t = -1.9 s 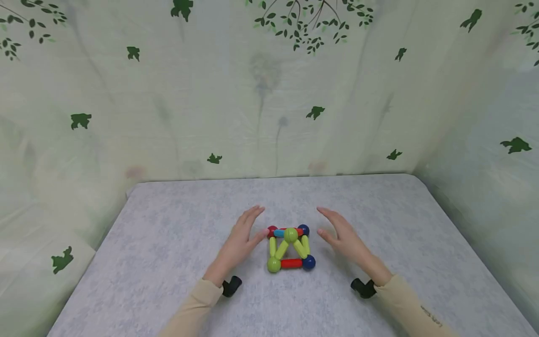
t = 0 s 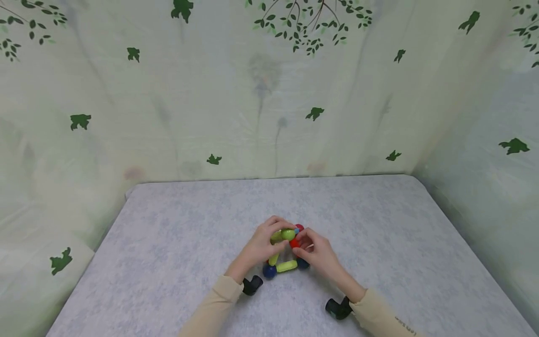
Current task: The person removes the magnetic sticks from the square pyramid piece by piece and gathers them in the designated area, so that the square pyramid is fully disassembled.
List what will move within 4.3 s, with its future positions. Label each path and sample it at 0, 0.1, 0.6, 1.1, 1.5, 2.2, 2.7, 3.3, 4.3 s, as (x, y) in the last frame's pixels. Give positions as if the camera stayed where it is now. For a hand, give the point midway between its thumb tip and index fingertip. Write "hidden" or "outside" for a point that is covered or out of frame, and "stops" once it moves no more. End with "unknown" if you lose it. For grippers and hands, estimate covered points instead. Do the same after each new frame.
green magnetic ball: (289, 234) (289, 234) (287, 232) (287, 232) (290, 232) (286, 233) (288, 239) (281, 226) (265, 203)
dark blue magnetic ball: (269, 271) (266, 268) (266, 266) (266, 268) hidden hidden hidden (268, 238) (268, 238)
dark blue magnetic ball: (303, 264) (301, 266) (300, 269) (301, 270) (280, 274) (264, 268) (267, 273) stops
red magnetic ball: (300, 227) (302, 229) (303, 233) (304, 235) (303, 247) (300, 271) (303, 274) stops
lime green magnetic stick: (275, 256) (273, 257) (273, 255) (273, 257) (277, 239) stops
lime green magnetic stick: (277, 236) (278, 235) (276, 234) (277, 235) (285, 235) (298, 235) (299, 239) stops
lime green magnetic stick: (286, 266) (284, 266) (283, 267) (283, 268) (273, 263) hidden hidden (268, 255) (268, 255)
red magnetic stick: (295, 244) (295, 245) (294, 250) (296, 254) (283, 258) (272, 259) stops
red magnetic stick: (284, 230) (284, 230) (284, 230) (284, 230) (295, 262) (283, 269) (286, 273) stops
light blue magnetic stick: (296, 231) (298, 231) (297, 234) (297, 234) (299, 243) (293, 256) (296, 260) stops
left hand: (284, 235) (284, 234) (283, 231) (285, 233) (286, 234) (282, 233) (285, 239) (277, 225) (259, 202)
right hand: (286, 245) (286, 246) (287, 249) (288, 233) (290, 242) (286, 248) (286, 239) stops

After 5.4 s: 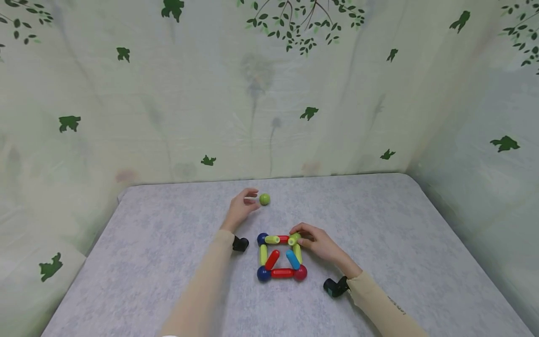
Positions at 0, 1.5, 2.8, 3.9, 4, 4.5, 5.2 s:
lime green magnetic stick: (272, 240) (273, 235) (229, 208) stops
red magnetic stick: (273, 259) (273, 259) (273, 259) (273, 259) (273, 259) (272, 263) (249, 240)
left hand: (251, 198) (267, 235) (221, 208) (259, 251) (263, 256) (269, 262) (243, 240)

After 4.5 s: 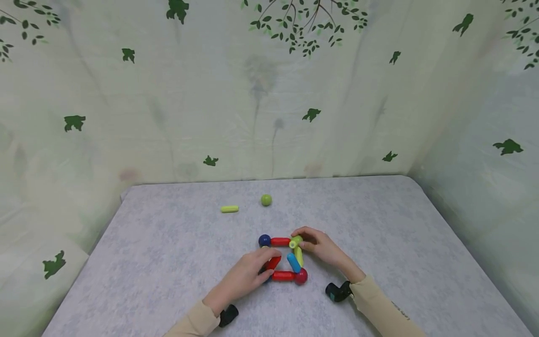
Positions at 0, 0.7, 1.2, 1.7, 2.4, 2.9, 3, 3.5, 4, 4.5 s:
red magnetic stick: (274, 263) (250, 240) (228, 217) (230, 213) stops
light blue magnetic stick: (294, 263) (294, 263) (294, 263) (294, 263) (294, 263) (294, 263) (294, 263) (287, 264) (258, 244) (232, 226)
left hand: (270, 263) (244, 240) (220, 218) (220, 213) (239, 220) (281, 257) (284, 260) (278, 267) (251, 246) (225, 227)

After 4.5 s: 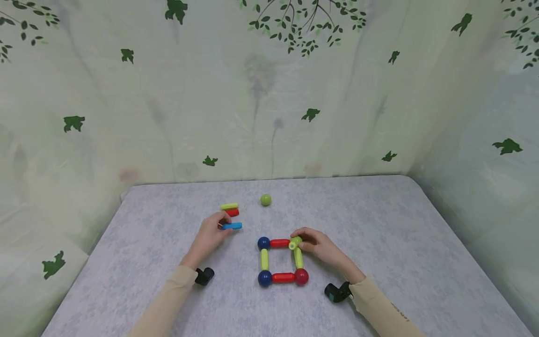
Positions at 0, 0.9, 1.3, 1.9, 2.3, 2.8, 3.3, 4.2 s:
lime green magnetic stick: (293, 244) (293, 244) (293, 244) (293, 245) (286, 246) (263, 242) (229, 225) (230, 221)
left hand: (225, 227) (220, 216) (233, 220) (286, 247) (273, 251) (251, 241) (217, 225) (217, 222)

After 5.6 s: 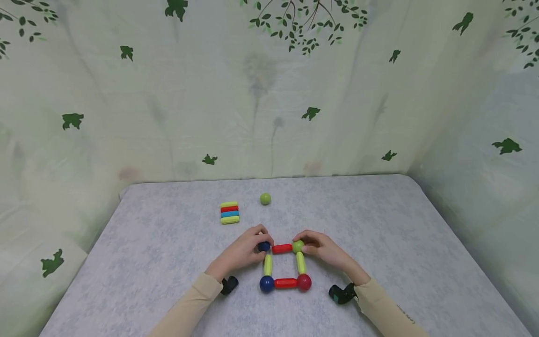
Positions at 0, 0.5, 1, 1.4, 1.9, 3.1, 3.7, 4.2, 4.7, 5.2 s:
dark blue magnetic ball: (264, 247) (240, 229) (228, 219) (237, 208) (249, 201) stops
lime green magnetic stick: (268, 265) (268, 265) (268, 265) (268, 265) (268, 265) (268, 265) (266, 267) (264, 268) (259, 269) (248, 253)
left hand: (262, 249) (236, 230) (224, 219) (233, 207) (244, 201) (257, 249) (261, 268) (258, 268) (255, 271) (244, 253)

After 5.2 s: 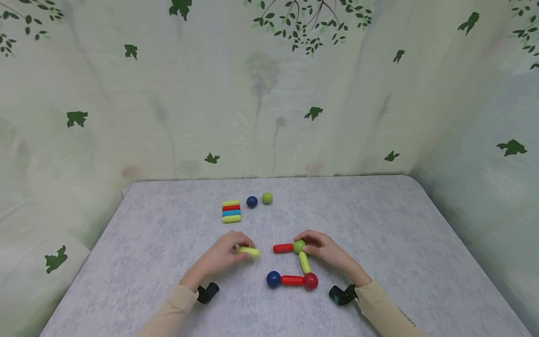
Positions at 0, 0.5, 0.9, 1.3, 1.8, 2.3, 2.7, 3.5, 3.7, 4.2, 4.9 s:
lime green magnetic stick: (249, 252) (230, 224) stops
red magnetic stick: (283, 248) (283, 248) (283, 248) (283, 248) (283, 248) (284, 248) (276, 245) (234, 234) stops
left hand: (245, 252) (225, 225) (226, 223) (227, 222) (270, 246) (279, 249) (271, 246) (229, 234) (225, 231) (226, 229) (272, 283)

